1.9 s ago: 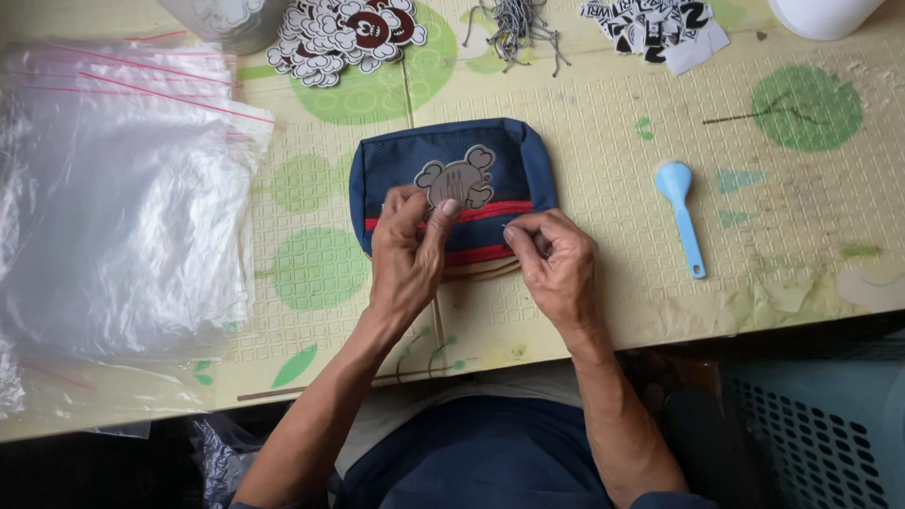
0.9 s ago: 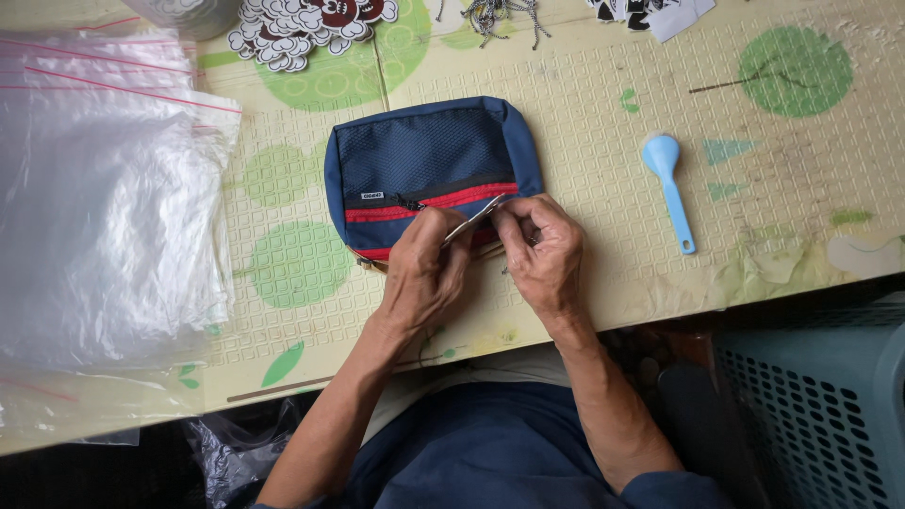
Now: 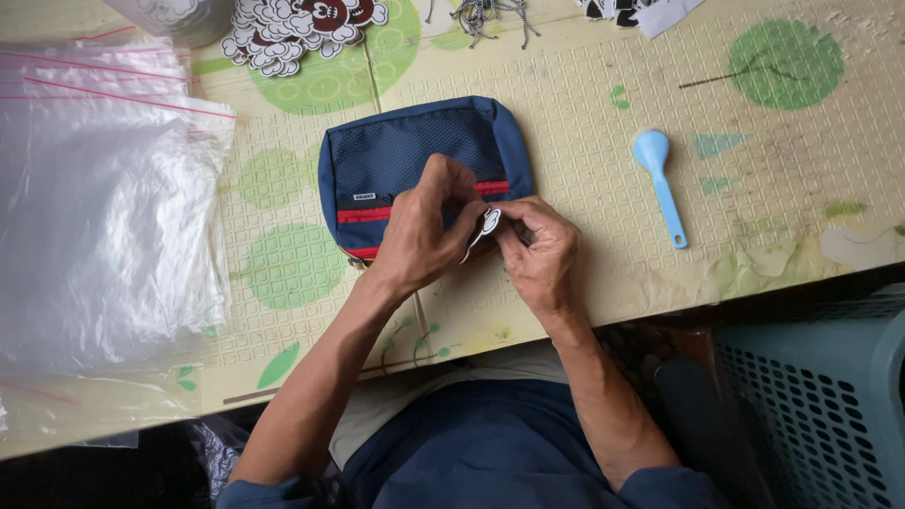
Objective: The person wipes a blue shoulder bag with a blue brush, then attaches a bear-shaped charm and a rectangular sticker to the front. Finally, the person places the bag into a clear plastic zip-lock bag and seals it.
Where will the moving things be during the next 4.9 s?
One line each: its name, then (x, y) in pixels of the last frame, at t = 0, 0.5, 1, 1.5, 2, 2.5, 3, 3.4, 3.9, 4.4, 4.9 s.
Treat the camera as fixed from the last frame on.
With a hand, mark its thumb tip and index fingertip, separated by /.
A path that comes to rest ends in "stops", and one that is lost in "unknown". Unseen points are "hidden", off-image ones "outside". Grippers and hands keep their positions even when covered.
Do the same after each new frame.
brown and white bear-shaped charm: (482, 229) (485, 243) (484, 244) (481, 243) (487, 245) (483, 248) (479, 251) stops
small metal ball chain: hidden hidden hidden hidden hidden (494, 216) (493, 224) (493, 225) (495, 227) (491, 232) (487, 240)
left hand: (479, 208)/(469, 190) (479, 214)/(474, 203) (478, 213)/(472, 202) (476, 212)/(473, 200) (491, 217)/(490, 209) (488, 230)/(488, 193) (487, 232)/(487, 189) (481, 231)/(486, 191) (486, 233)/(486, 187) (482, 226)/(478, 184) (471, 240)/(479, 190)
right hand: (490, 210)/(485, 205) (518, 244)/(513, 218) (510, 243)/(511, 223) (492, 247)/(507, 221) (503, 220)/(491, 222) (496, 227)/(494, 230) (507, 234)/(498, 226) (499, 237)/(497, 225) (502, 226)/(501, 224) (501, 238)/(497, 240) (500, 240)/(495, 239)

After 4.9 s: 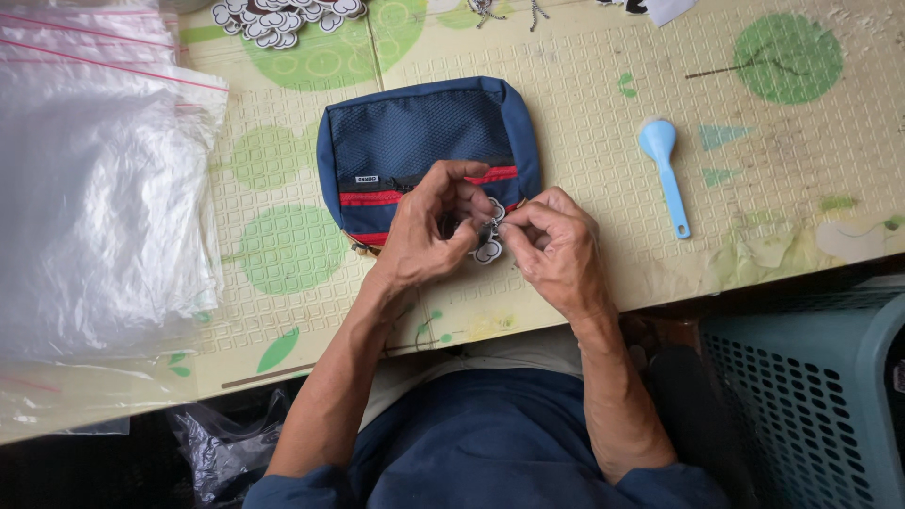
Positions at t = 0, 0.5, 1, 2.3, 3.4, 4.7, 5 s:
brown and white bear-shaped charm: (484, 236) (481, 239) (475, 238) (475, 241) (481, 235) (492, 193) (498, 196)
left hand: (479, 224)/(489, 172) (499, 237)/(497, 181) (490, 215)/(478, 167) (491, 217)/(470, 145) (492, 230)/(481, 148) (508, 242)/(527, 216) (509, 238)/(512, 230)
right hand: (508, 225)/(502, 224) (505, 225)/(499, 228) (497, 215)/(498, 203) (493, 216)/(494, 219) (497, 210)/(502, 213) (524, 249)/(531, 255) (510, 239)/(511, 247)

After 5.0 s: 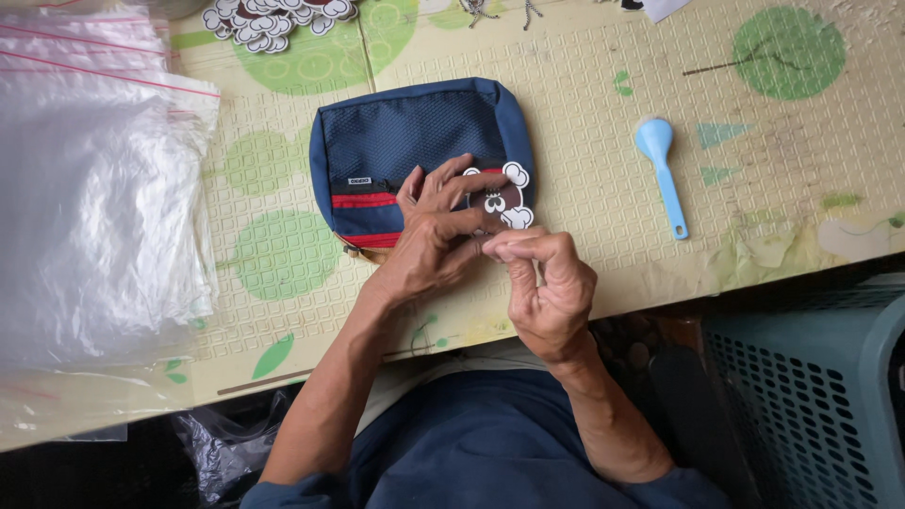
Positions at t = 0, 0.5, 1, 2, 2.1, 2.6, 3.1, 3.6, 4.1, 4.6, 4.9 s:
brown and white bear-shaped charm: (493, 198) (489, 192) (484, 192) (483, 181) (484, 178) (475, 192) stops
small metal ball chain: (488, 238) (491, 230) (486, 215) stops
rectangular NAWRI sticker: hidden hidden hidden hidden hidden hidden hidden (500, 111) (423, 154) (427, 184) (420, 188)
left hand: (502, 242)/(506, 234) (496, 230)/(498, 184) (495, 239)/(484, 163) (494, 217)/(498, 181) (498, 218)/(500, 181) (499, 211)/(498, 163) (506, 215)/(494, 163) (481, 123)/(473, 97) (415, 152)/(421, 142) (414, 167)/(397, 143) (412, 173)/(410, 162)
right hand: (501, 245)/(503, 254) (484, 260)/(479, 265) (532, 179)/(541, 181) (516, 101)/(518, 109) (549, 76)/(547, 86) outside outside (508, 83)/(483, 29) (445, 167)/(436, 120) (430, 150)/(407, 132) (430, 158)/(411, 155)

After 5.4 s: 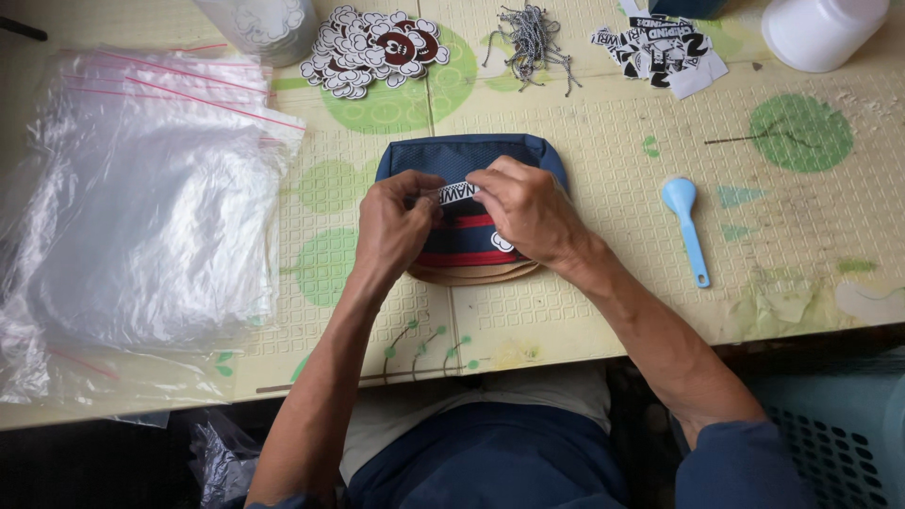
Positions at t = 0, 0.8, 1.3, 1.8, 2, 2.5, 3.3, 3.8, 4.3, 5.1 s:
rectangular NAWRI sticker: (457, 192) (437, 184) (432, 198) (430, 201) (437, 200) (437, 200) (440, 195) (441, 195) (436, 197) (429, 197)
left hand: (433, 197)/(447, 184) (393, 201)/(385, 183) (391, 201)/(390, 182) (407, 212)/(413, 187) (407, 210)/(401, 176) (410, 211)/(408, 181) (418, 194)/(409, 195) (420, 192)/(416, 198) (414, 192)/(411, 196) (436, 195)/(429, 183)
right hand: (475, 189)/(467, 182) (454, 188)/(455, 184) (450, 206)/(449, 189) (451, 208)/(450, 210) (501, 171)/(498, 168) (560, 188)/(560, 160) (543, 188)/(547, 171) stops

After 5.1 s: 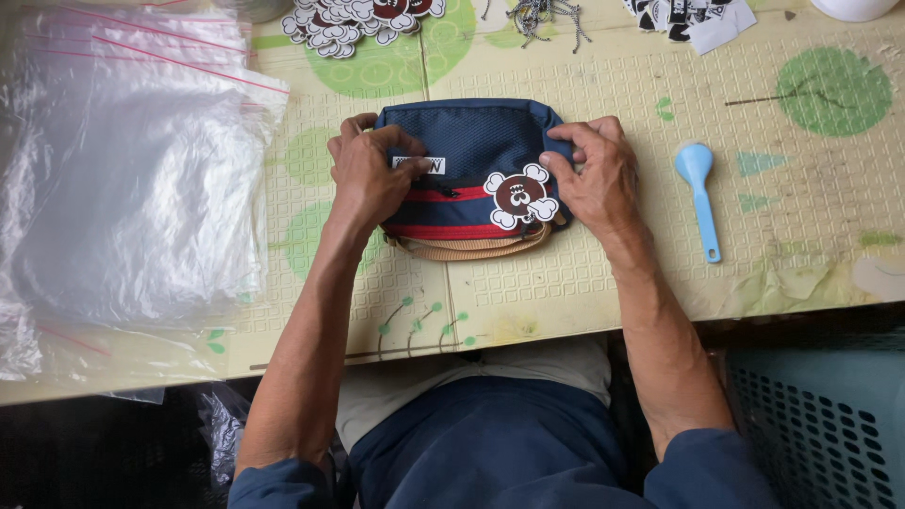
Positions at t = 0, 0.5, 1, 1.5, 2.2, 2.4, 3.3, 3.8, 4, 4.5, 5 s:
rectangular NAWRI sticker: (420, 165) (417, 165) (420, 164) (428, 173) (427, 169) (427, 171) (388, 183) stops
clear plastic zip-lock bag: (149, 181) (149, 181) (149, 181) (149, 181) (149, 181) (149, 181) (149, 181) (149, 181) (128, 207) (139, 216) (226, 211)
left hand: (428, 163)/(420, 150) (423, 160)/(416, 153) (406, 145)/(402, 142) (422, 165)/(405, 145) (417, 157)/(405, 158) (417, 160)/(409, 159) (395, 140)/(396, 140) (334, 125)/(312, 116) (271, 136)/(259, 127) (303, 211)/(318, 193) (387, 289)/(371, 271)
right hand: (544, 156)/(551, 133) (546, 153)/(552, 133) (553, 150)/(555, 130) (565, 146)/(562, 128) (563, 147)/(561, 132) (563, 148)/(560, 131) (564, 147)/(561, 132) (561, 149)/(556, 132) (562, 151)/(556, 137) (564, 152)/(558, 136) (626, 151)/(618, 133)

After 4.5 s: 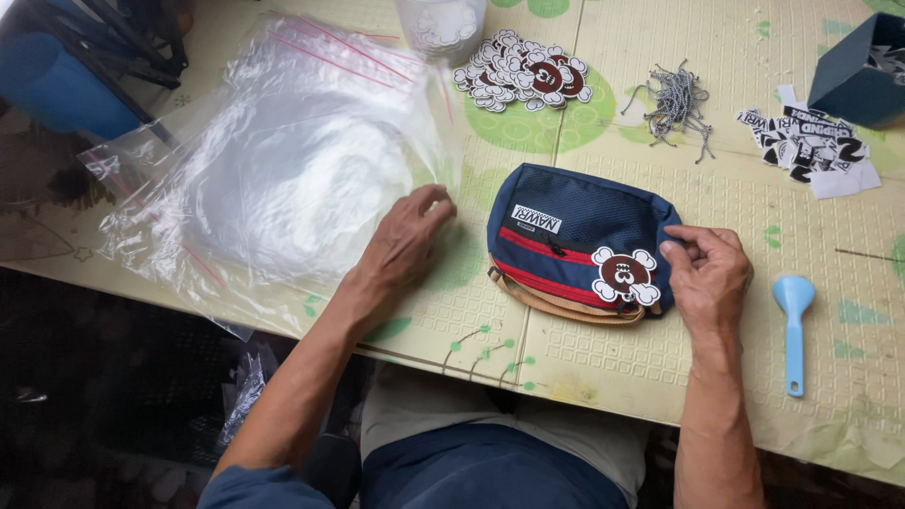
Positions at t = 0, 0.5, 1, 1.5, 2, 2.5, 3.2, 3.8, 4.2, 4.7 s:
navy blue shoulder bag with red stripes: (583, 240) (583, 240) (583, 240) (583, 240) (642, 253) (612, 263) (599, 258) (518, 232) (421, 198) (378, 187)
clear plastic zip-lock bag: (300, 184) (371, 202) (380, 205) (378, 208) (381, 212) (382, 211) (382, 210) (384, 203) (379, 207) (368, 215)
left hand: (429, 222)/(449, 211) (487, 310)/(474, 291) (501, 255)/(500, 240) (503, 239)/(499, 236) (504, 240)/(499, 230) (507, 237)/(502, 226) (518, 244)/(512, 229) (526, 246)/(521, 229) (524, 249)/(508, 236) (419, 211)/(396, 195)
right hand: (669, 245)/(669, 230) (731, 263)/(727, 245) (703, 243)/(702, 231) (514, 285)/(504, 262) (575, 279)/(570, 266) (550, 310)/(525, 299) (597, 278)/(607, 259) (611, 268)/(611, 250) (536, 197)/(508, 211) (505, 200)/(508, 210)

